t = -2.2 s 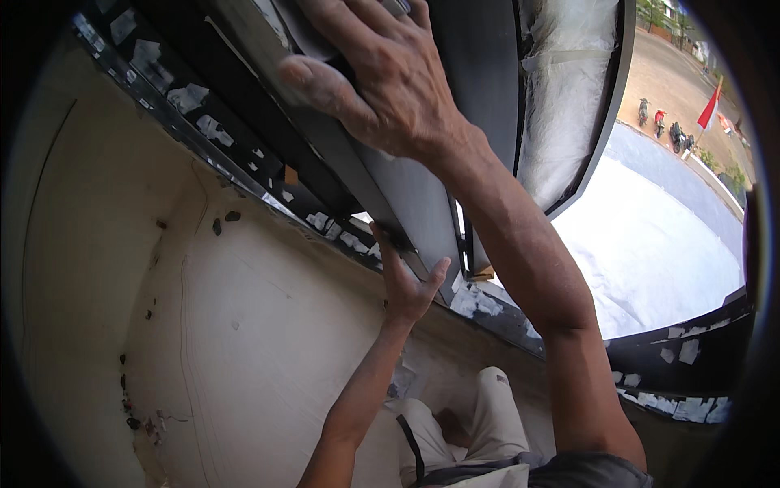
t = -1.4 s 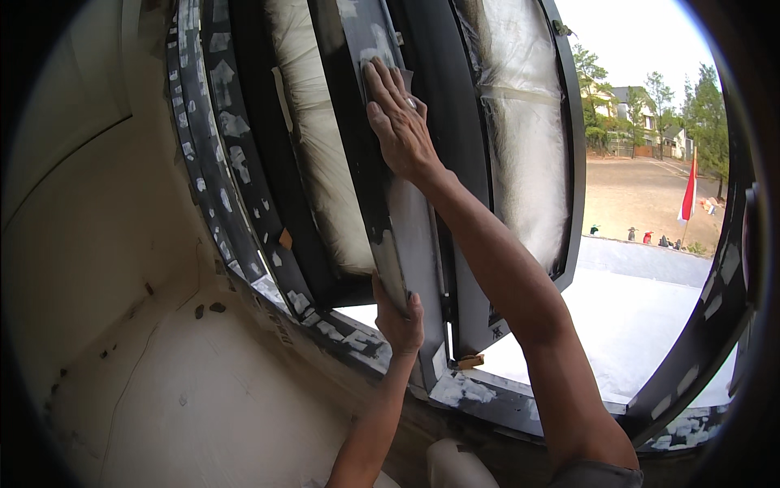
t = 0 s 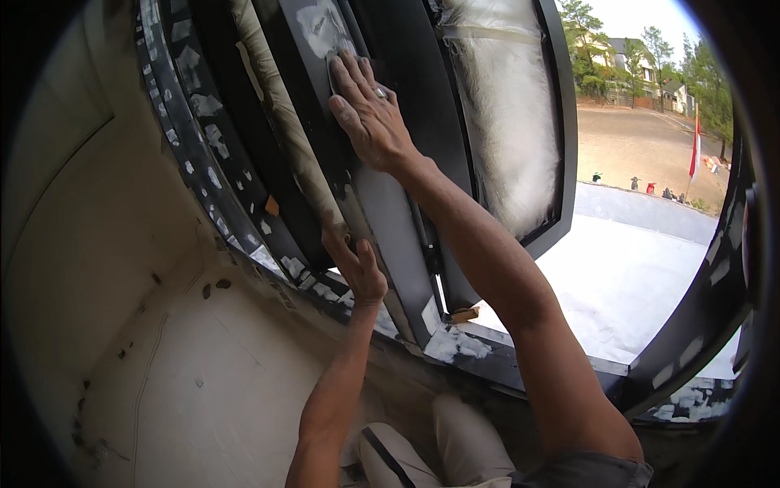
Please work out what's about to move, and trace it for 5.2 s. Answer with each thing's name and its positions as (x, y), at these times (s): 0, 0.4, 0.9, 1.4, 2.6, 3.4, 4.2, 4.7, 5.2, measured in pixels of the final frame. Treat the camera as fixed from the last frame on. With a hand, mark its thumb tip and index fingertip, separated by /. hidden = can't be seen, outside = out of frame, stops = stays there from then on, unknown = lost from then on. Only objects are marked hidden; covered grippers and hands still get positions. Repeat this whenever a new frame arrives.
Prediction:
folded gray sandpaper: (351, 76) (394, 259) (392, 263) (389, 265) (352, 121) (345, 40) (342, 41) (415, 102) (410, 122)
left hand: (366, 241)/(329, 211) (355, 119)/(361, 83) (318, 105)/(330, 71) (305, 62)/(313, 31) (305, 162)/(303, 117) (394, 212)/(331, 164) (391, 212)/(329, 164) (327, 83)/(318, 37) (314, 56)/(312, 29)
right hand: (335, 104)/(342, 61) (376, 300)/(381, 253) (380, 299)/(380, 260) (378, 299)/(378, 259) (339, 152)/(343, 113) (322, 49)/(331, 23) (319, 54)/(325, 28) (409, 117)/(413, 89) (400, 150)/(406, 115)

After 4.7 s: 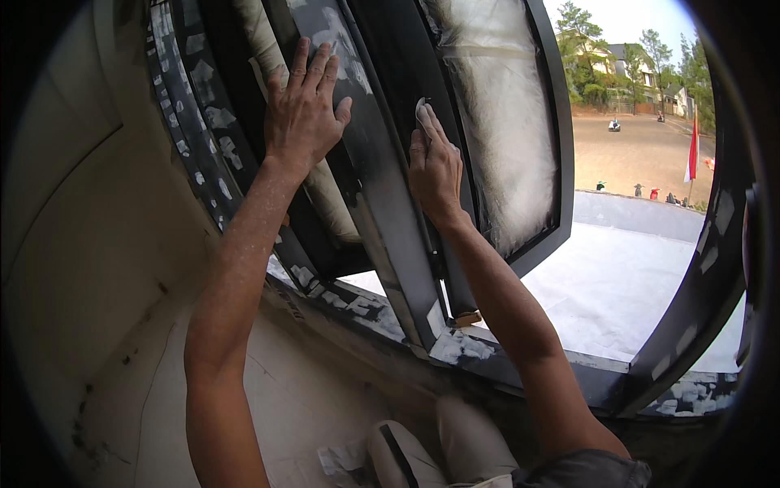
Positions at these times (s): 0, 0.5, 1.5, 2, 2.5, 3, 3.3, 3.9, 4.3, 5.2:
folded gray sandpaper: (423, 116) (419, 135) (347, 64) (347, 69) (351, 42) (355, 49) (353, 54) (385, 165) (390, 189) (406, 229)
left hand: (344, 98)/(335, 57) (332, 74)/(330, 48) (388, 195)/(333, 154) (389, 197)/(337, 155) (390, 197)/(337, 154) (387, 200)/(333, 153) (315, 99)/(281, 78) (338, 53)/(280, 32) (325, 52)/(275, 41) (337, 229)/(322, 204)
right hand: (418, 130)/(421, 104) (411, 160)/(415, 128) (329, 76)/(330, 52) (329, 79)/(335, 52) (329, 60)/(338, 33) (334, 75)/(337, 44) (335, 77)/(338, 45) (370, 196)/(372, 156) (373, 217)/(378, 176) (385, 249)/(387, 213)

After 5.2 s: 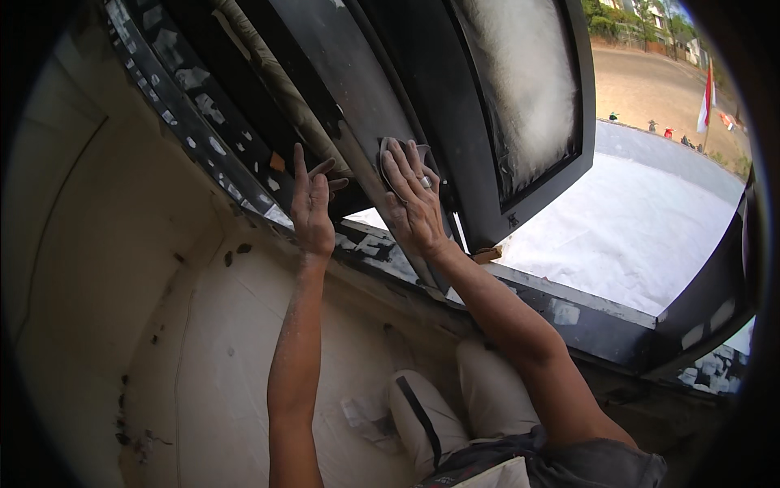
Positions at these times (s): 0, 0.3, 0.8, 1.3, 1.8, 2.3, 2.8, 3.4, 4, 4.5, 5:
folded gray sandpaper: (402, 162) (367, 98) (356, 89) (349, 76) (382, 121) (385, 129) (386, 124) (334, 57) (443, 243) stops
left hand: (319, 172)/(302, 146) (275, 18)/(252, 14) outside (258, 25)/(247, 8) (261, 23)/(242, 2) (264, 26)/(243, 4) (264, 27)/(252, 3) (259, 28)/(251, 7) (324, 59)/(260, 38) (313, 58)/(274, 5) (322, 72)/(332, 35)
right hand: (380, 187)/(377, 146) (354, 152)/(346, 107) (344, 139)/(331, 94) (343, 116)/(324, 76) (369, 160)/(352, 121) (361, 165)/(352, 122) (367, 153)/(352, 113) (331, 111)/(316, 68) (434, 279)/(425, 242) stops

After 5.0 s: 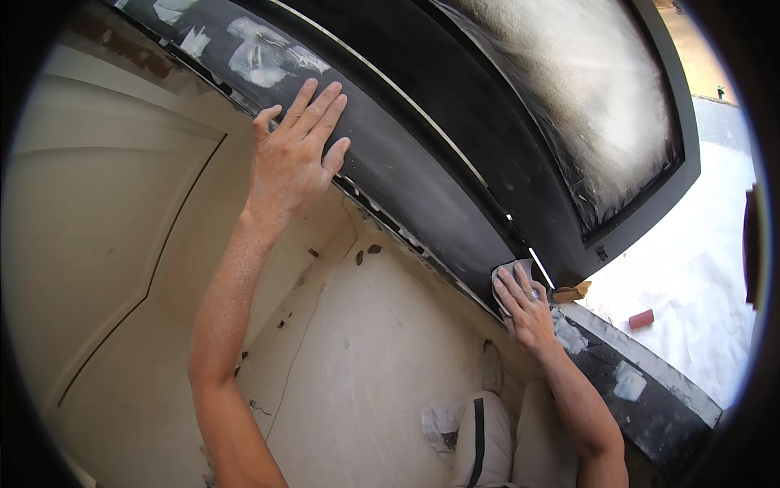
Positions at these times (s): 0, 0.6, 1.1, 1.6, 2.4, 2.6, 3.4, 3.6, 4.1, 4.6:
folded gray sandpaper: (513, 281) (514, 282) (512, 282) (512, 282) (513, 282) (511, 282) (485, 254) (416, 178) (345, 86) (336, 72)
left hand: (334, 134)/(331, 94) (256, 72)/(250, 58) (256, 71)/(247, 60) (253, 59)/(193, 74) (263, 62)/(210, 72) (296, 75)/(222, 83) (285, 53)/(201, 71) (285, 63)/(225, 92) (271, 74)/(237, 86) (274, 81)/(243, 85)
right hand: (508, 315)/(497, 282) (509, 313)/(498, 281) (508, 314)/(498, 281) (509, 312)/(498, 282) (510, 316)/(499, 281) (509, 318)/(499, 281) (479, 284)/(473, 248) (407, 219)/(396, 174) (342, 119)/(333, 80) (339, 97)/(322, 64)

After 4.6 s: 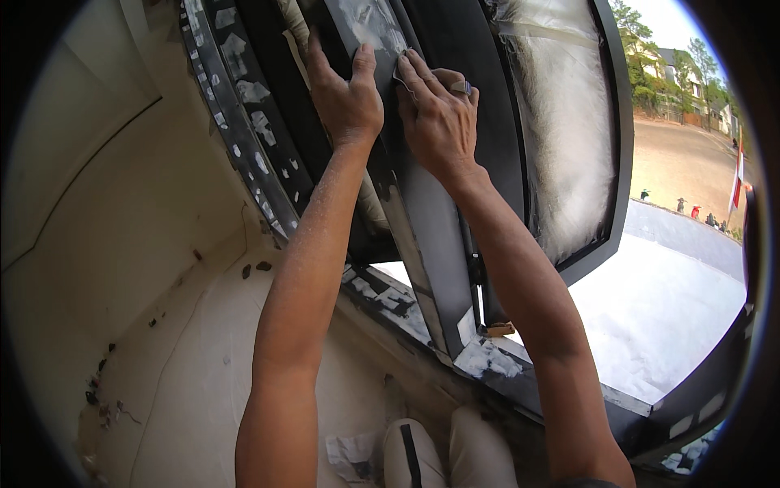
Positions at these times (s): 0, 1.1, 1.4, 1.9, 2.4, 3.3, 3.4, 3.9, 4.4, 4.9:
folded gray sandpaper: (414, 76) (423, 103) (416, 79) (413, 73) (413, 76) (411, 87) (408, 65) (413, 84) (414, 79) (444, 93)
left hand: (367, 47)/(314, 30) (408, 157)/(360, 117) (414, 174)/(359, 137) stops
right hand: (401, 97)/(406, 62) (414, 123)/(411, 88) (406, 102)/(403, 70) (408, 96)/(405, 64) (408, 99)/(405, 63) (409, 99)/(402, 69) (406, 88)/(398, 58) (409, 97)/(403, 66) (407, 100)/(404, 66) (437, 122)/(438, 84)

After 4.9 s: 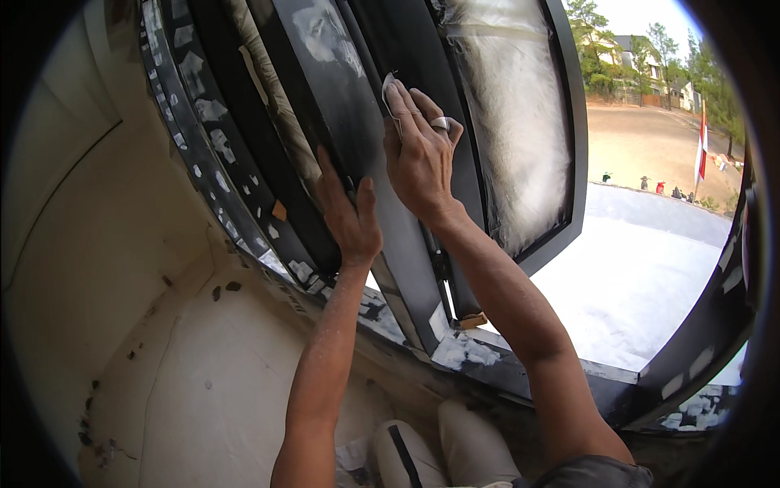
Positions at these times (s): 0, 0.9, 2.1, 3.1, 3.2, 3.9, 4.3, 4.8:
folded gray sandpaper: (394, 98) (338, 47) (359, 125) (394, 221) (389, 209) (373, 189) (366, 173) (341, 133)
left hand: (368, 180)/(318, 151) (374, 194)/(328, 163) (355, 346)/(349, 324) (364, 385)/(361, 367) (364, 386)/(362, 369) (356, 371)/(356, 353) (337, 316)/(335, 293) (283, 276)/(282, 249)
right hand: (388, 126)/(387, 90) (310, 68)/(311, 29) (383, 196)/(357, 186) (387, 236)/(374, 202) (376, 233)/(364, 198) (362, 221)/(346, 187) (352, 212)/(338, 171) (357, 171)/(337, 159)

